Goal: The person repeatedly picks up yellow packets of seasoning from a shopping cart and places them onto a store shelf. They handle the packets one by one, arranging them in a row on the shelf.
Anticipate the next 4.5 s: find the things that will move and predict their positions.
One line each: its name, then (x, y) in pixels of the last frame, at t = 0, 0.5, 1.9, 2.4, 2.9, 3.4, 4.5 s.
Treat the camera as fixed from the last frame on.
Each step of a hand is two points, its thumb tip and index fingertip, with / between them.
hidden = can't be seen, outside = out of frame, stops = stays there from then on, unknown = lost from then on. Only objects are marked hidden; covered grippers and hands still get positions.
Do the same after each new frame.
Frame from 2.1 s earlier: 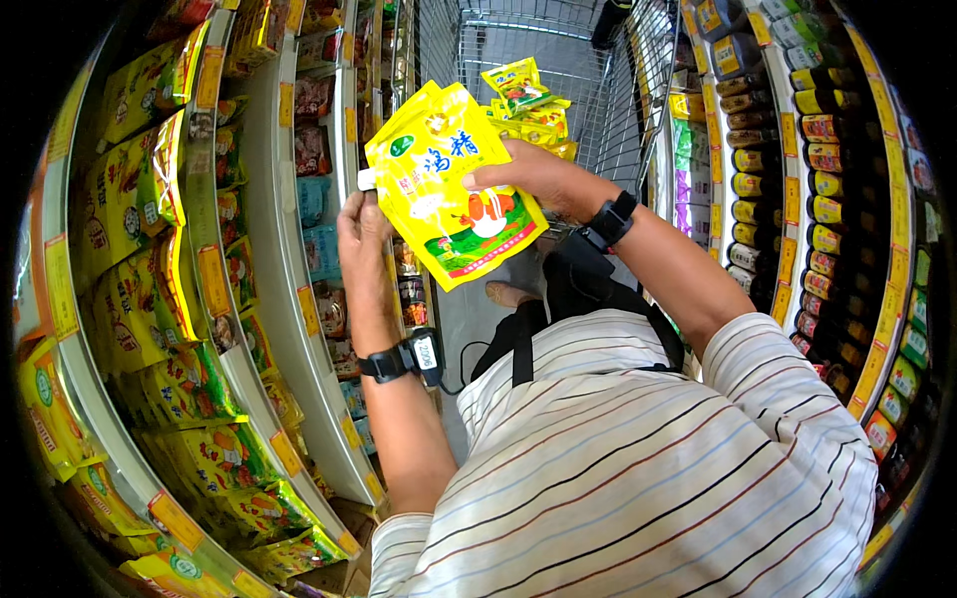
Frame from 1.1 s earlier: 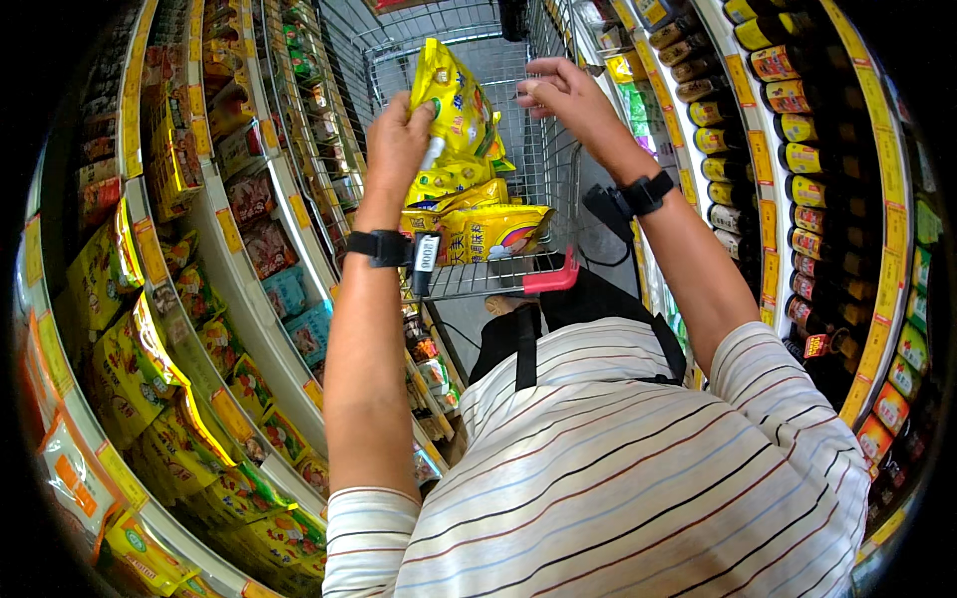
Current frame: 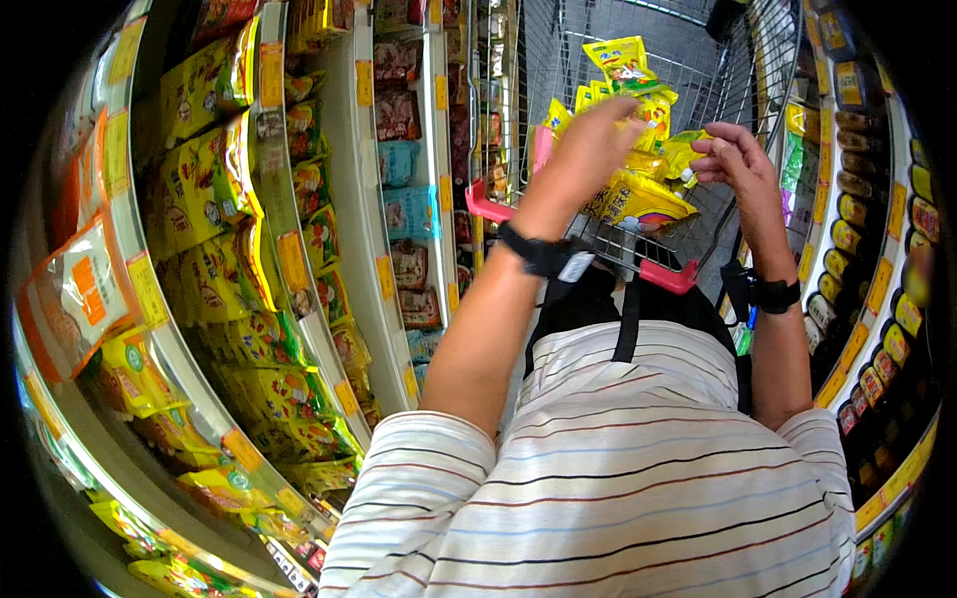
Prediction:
stack of yellow chicken seasoning packets: hidden (321, 236) (349, 191) (343, 189) (342, 204) (392, 209) (512, 151)
left hand: (643, 127)/(633, 104) (338, 251)/(348, 249) (322, 243)/(317, 243) (323, 222)/(313, 228) (320, 243)/(312, 245) (361, 226)/(373, 209) (298, 151)/(297, 157)
right hand: (720, 140)/(706, 129) (607, 156)/(595, 150) (506, 183)/(500, 184) (515, 187)/(508, 187) (509, 180)/(507, 182) (439, 161)/(454, 139) (532, 129)/(524, 125)

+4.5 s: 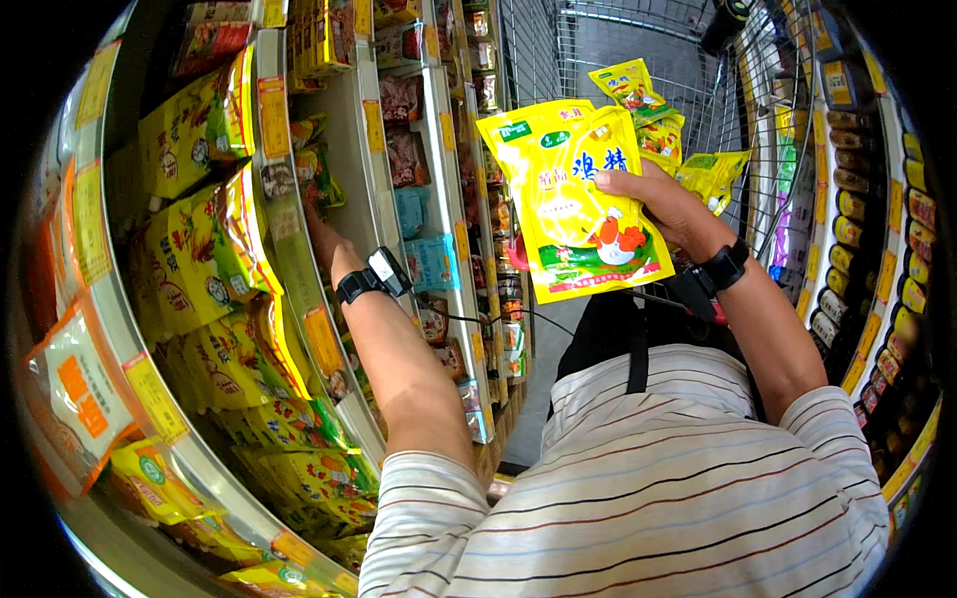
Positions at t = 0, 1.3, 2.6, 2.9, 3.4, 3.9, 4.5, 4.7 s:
stack of yellow chicken seasoning packets: (580, 202) (568, 198) (605, 204) (613, 203) (622, 205) (634, 207) (633, 222) (633, 224)
small yellow seasoning packets: (311, 161) (311, 161) (297, 123) (298, 126) (303, 122) (309, 117) (326, 122) (326, 125)
left hand: (304, 200)/(300, 207) (473, 191)/(468, 170) (292, 123)/(297, 145) (291, 127)/(290, 142) (306, 103)/(302, 122) (301, 122)/(313, 133) (321, 126)/(338, 143) (321, 128)/(338, 146)
right hand: (600, 177)/(579, 169) (597, 158)/(559, 153) (633, 182)/(604, 174) (646, 183)/(610, 172) (653, 186)/(618, 176) (666, 192)/(632, 182) (662, 202)/(629, 190) (662, 203)/(627, 191)

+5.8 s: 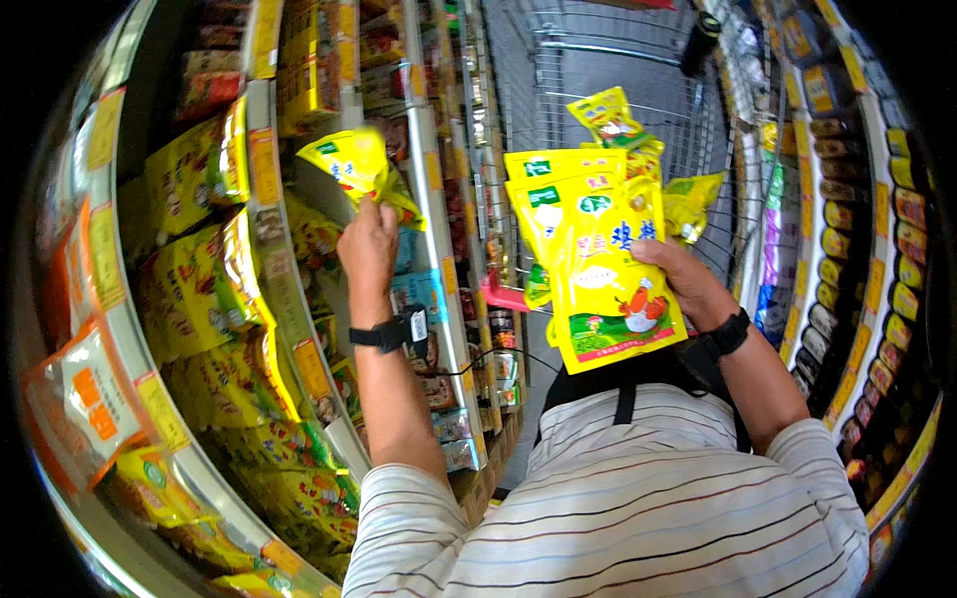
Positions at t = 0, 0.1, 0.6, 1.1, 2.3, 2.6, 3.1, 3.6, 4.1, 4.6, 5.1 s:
stack of yellow chicken seasoning packets: (604, 269) (613, 269) (683, 173) (636, 144) (655, 152) (669, 155) stops
small yellow seasoning packets: (356, 169) (364, 164) (556, 81) (571, 124) (571, 124) (571, 124) (571, 124) (571, 124) (571, 124) hidden hidden
yellow and green seasoning packets: (311, 236) (311, 236) (311, 236) (311, 236) (311, 236) (311, 236) (323, 232) (336, 225) (453, 191) (599, 128) (588, 126)
left hand: (387, 204)/(376, 210) (393, 195)/(385, 195) (568, 116)/(552, 122) (557, 134)/(539, 150) (499, 249)/(501, 262) (394, 246)/(400, 255) (326, 249)/(322, 268) (326, 245)/(332, 243) (447, 237)/(431, 215) (489, 242)/(481, 230) (468, 287)/(468, 277)
right hand: (636, 246)/(609, 240) (644, 245)/(618, 236) (714, 160)/(690, 151) (653, 127)/(640, 129) (665, 145)/(665, 152) (679, 164)/(681, 168) (651, 135)/(657, 138) (641, 152)/(642, 148) (536, 227)/(529, 212) (627, 147)/(623, 143) (629, 156)/(628, 158)

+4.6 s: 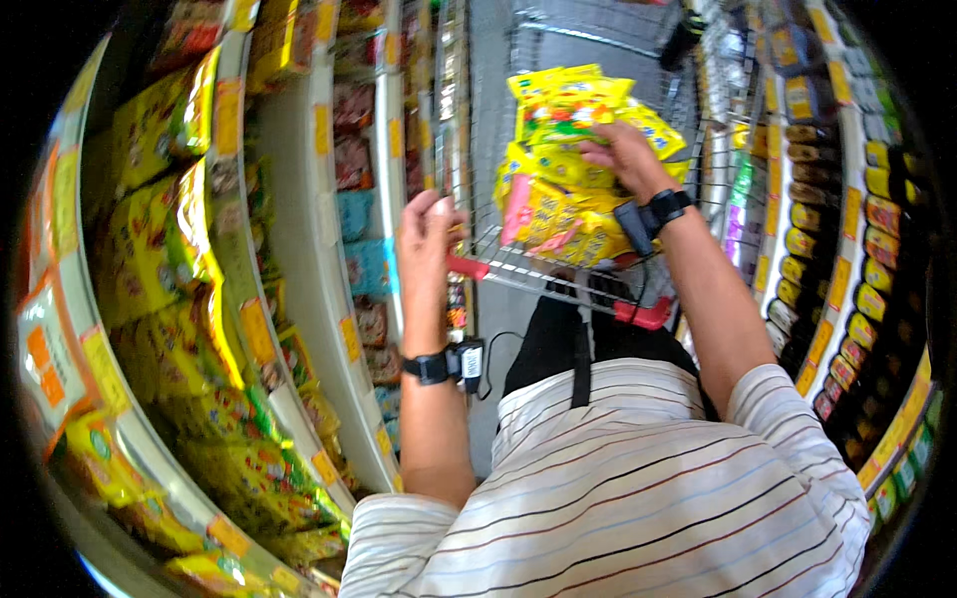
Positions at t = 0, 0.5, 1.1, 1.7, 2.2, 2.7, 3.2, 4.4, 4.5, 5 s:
yellow and green spouted seasoning pouch: hidden hidden (301, 362) (301, 362) (311, 350) (351, 424) (375, 417) (410, 409) (421, 398) (519, 217)
yellow spouted pouch with pink and blue top: hidden (318, 411) (318, 411) hidden hidden hidden hidden (334, 384) (341, 390) (373, 416)
left hand: (444, 203)/(437, 192) (419, 250)/(420, 242) (371, 350)/(376, 344) (326, 375)/(314, 374) (331, 361)/(319, 356) (357, 394)/(362, 377) (328, 413)/(330, 409) (355, 410)/(350, 403) (342, 410)/(343, 398) (385, 434)/(383, 414)
right hand: (595, 124)/(591, 121) (595, 134)/(594, 138) (568, 156)/(556, 159) (494, 272)/(488, 272) (464, 336)/(463, 330) (394, 366)/(403, 343) (410, 380)/(404, 363) (443, 379)/(436, 361) (459, 368)/(450, 348) (573, 209)/(562, 195)

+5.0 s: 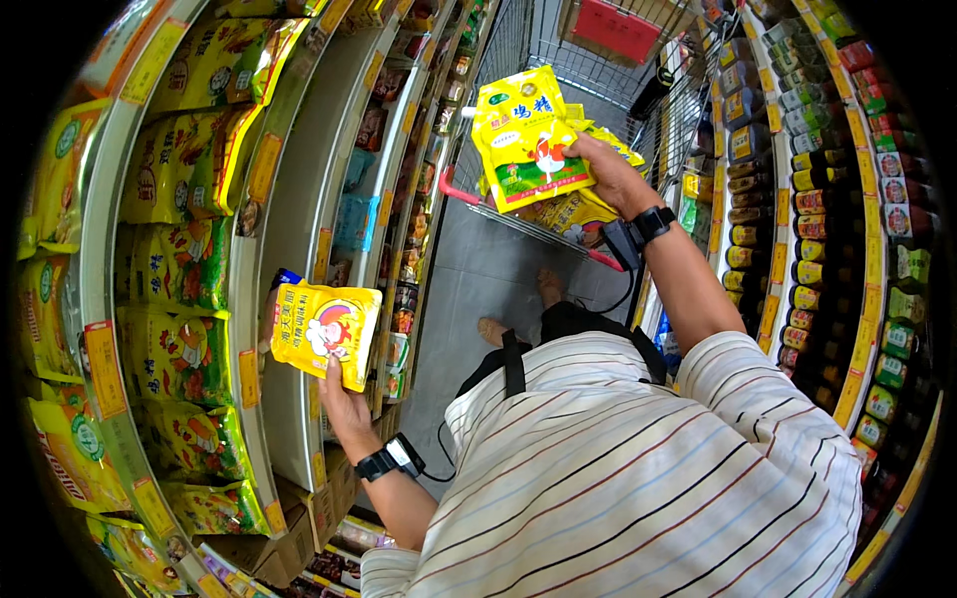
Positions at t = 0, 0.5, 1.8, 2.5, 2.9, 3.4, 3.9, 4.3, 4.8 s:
yellow and green spouted seasoning pouch: (528, 139) (563, 104) (506, 140) stops
yellow spouted pouch with pink and blue top: (325, 329) (380, 307) (406, 300) (440, 241) (434, 246) (448, 263) (458, 266) (464, 274) (465, 287)
left hand: (330, 359)/(330, 345) (389, 349)/(380, 335) (412, 340)/(405, 329) (448, 295)/(440, 286) (434, 293)/(425, 284) (431, 296)/(423, 288) (432, 297)/(428, 287) (439, 307)/(436, 297) (440, 310)/(436, 299)
right hand: (566, 148)/(556, 142) (574, 111)/(571, 109) (515, 111)/(509, 116) (465, 235)/(445, 242) (461, 238)/(441, 246) (464, 260)/(448, 268) (470, 260)/(455, 271) stops

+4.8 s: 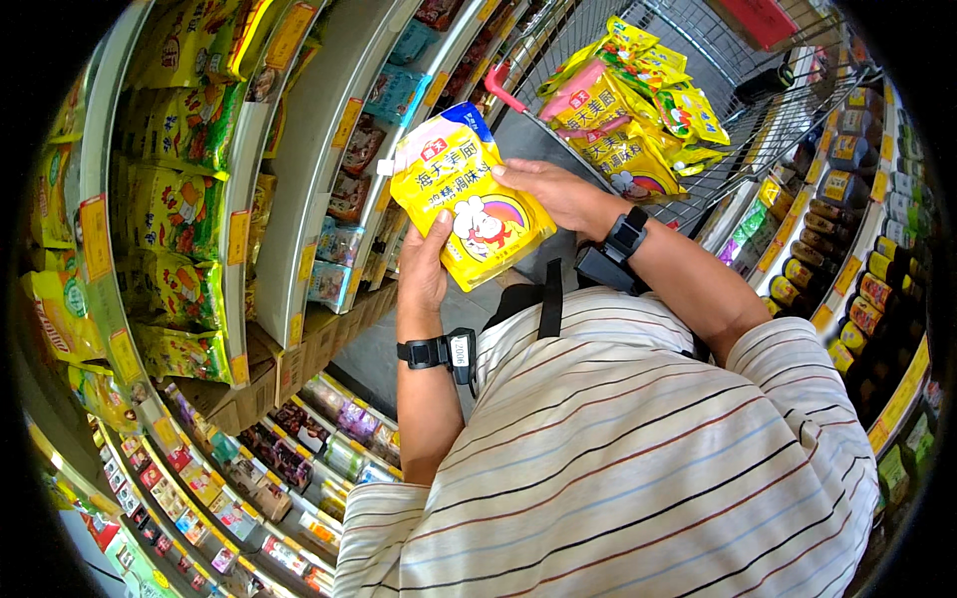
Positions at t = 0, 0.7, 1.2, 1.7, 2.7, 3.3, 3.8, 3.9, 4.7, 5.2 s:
yellow spouted pouch with pink and blue top: (468, 199) (395, 273) (370, 291) (365, 282) (387, 261) (420, 247) (437, 226) (440, 225) (433, 230) (406, 224)
left hand: (441, 213)/(444, 199) (357, 287)/(367, 268) (330, 303)/(346, 286) (328, 302)/(342, 280) (360, 280)/(364, 258) (391, 270)/(388, 249) (409, 246)/(405, 225) (410, 246)/(405, 224) (406, 255)/(404, 234) (375, 243)/(377, 223)
right hand: (492, 172)/(474, 181) (409, 246)/(402, 254) (382, 256)/(376, 261) (374, 248)/(372, 253) (636, 115)/(638, 102) (610, 130)/(617, 123) (610, 145)/(608, 135) (610, 142)/(609, 134) (623, 130)/(620, 123) (630, 130)/(631, 120)

